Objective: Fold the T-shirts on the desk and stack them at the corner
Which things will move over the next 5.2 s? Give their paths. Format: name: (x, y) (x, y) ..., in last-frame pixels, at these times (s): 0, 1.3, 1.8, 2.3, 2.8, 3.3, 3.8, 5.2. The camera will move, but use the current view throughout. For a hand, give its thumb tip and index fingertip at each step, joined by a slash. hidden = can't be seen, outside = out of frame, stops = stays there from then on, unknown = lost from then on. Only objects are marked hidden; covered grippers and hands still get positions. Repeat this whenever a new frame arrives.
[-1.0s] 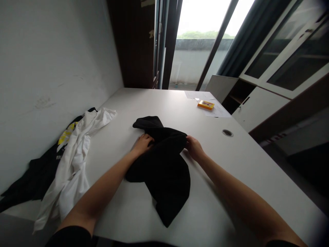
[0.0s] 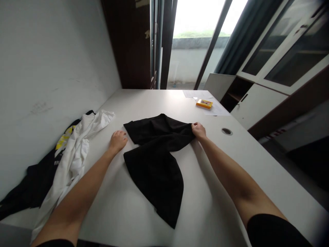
black T-shirt with pink lettering: (157, 154) (169, 159) (169, 160) (160, 170) (156, 171) (156, 164) (155, 161) (156, 165)
left hand: (128, 138)/(130, 135) (138, 154)/(130, 159) (151, 178)/(155, 172) (108, 192)/(110, 194) (151, 137)/(152, 133) (143, 124)/(139, 119) (153, 129)/(150, 124) (119, 217)/(137, 200)

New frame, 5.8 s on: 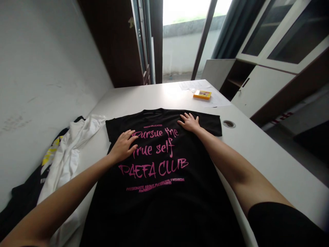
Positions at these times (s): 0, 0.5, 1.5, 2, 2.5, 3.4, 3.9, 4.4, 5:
black T-shirt with pink lettering: (154, 169) (159, 160) (161, 158) stops
left hand: (137, 145)/(138, 138) (144, 123)/(140, 118) (135, 118)/(131, 113) (130, 113)/(128, 114) unknown
right hand: (178, 121)/(180, 116) (180, 116)/(182, 110) (193, 117)/(192, 115) (199, 114)/(196, 114) (202, 116)/(202, 115) (185, 118)/(189, 113) (176, 112)/(178, 108) (185, 120)/(185, 115) (179, 131)/(179, 124)

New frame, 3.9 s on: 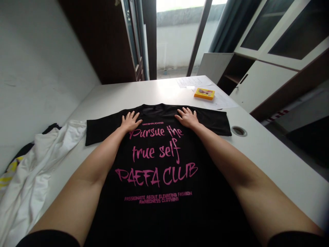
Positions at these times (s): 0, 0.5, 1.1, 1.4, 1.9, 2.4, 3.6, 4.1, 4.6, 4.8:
left hand: (141, 119)/(138, 113) (160, 158)/(162, 144) outside outside/(239, 239) (151, 188)/(150, 167) unknown
right hand: (175, 116)/(177, 110) (187, 128)/(187, 121) (180, 143)/(181, 133) (179, 144)/(179, 134) (176, 162)/(174, 147) (178, 164)/(175, 149) (181, 164)/(176, 152) (198, 148)/(198, 138) (200, 146)/(200, 137) (201, 146)/(200, 138)

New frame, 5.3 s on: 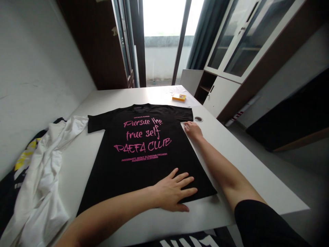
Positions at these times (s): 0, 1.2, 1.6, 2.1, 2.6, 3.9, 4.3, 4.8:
left hand: (192, 213)/(198, 191) (210, 195)/(210, 183) (196, 196)/(202, 181) (176, 177)/(179, 159) (166, 161)/(167, 149) (194, 198)/(200, 178) (158, 162)/(163, 150) (115, 147)/(113, 139)
right hand: (186, 127)/(184, 125) (189, 131)/(188, 127) (188, 131)/(187, 128) (186, 131)/(185, 127) (179, 135)/(178, 129) (180, 135)/(178, 129) (173, 139)/(171, 132) (177, 137)/(175, 131)

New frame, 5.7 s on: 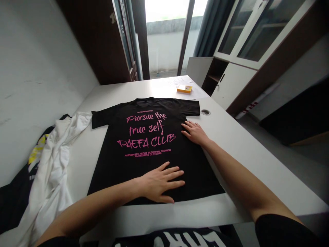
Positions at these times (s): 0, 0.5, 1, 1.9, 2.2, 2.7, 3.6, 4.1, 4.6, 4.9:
black T-shirt with pink lettering: (148, 144) (148, 144) (148, 144) (148, 144) (147, 144) (149, 144) (149, 145) (146, 146) (137, 147) (137, 147)
left hand: (173, 198)/(184, 178) (131, 139)/(129, 130) (124, 138)/(120, 129) (124, 132)/(122, 125) (175, 175)/(183, 162) (210, 185)/(220, 182) (210, 184)/(212, 180) (181, 175)/(177, 174) (155, 178)/(160, 169) (155, 179)/(158, 167)
right hand: (182, 131)/(181, 124) (174, 136)/(173, 126) (175, 135)/(174, 126) (192, 115)/(196, 112) (192, 108)/(198, 104) (195, 109)/(194, 108) (195, 104)/(194, 104) (169, 94)/(170, 91) (139, 100)/(140, 97) (137, 114)/(138, 108)

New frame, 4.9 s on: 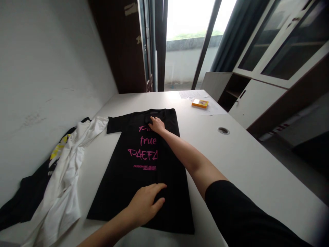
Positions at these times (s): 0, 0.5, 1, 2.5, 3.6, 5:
left hand: (163, 200)/(167, 187) (163, 197)/(167, 197) (161, 195)/(167, 185) (177, 212)/(186, 187) (172, 209)/(182, 185) (115, 153)/(114, 145)
right hand: (149, 125)/(151, 119) (152, 117)/(152, 121) (151, 123)/(150, 126) (165, 116)/(168, 112) (165, 129)/(168, 123) (161, 116)/(164, 113)

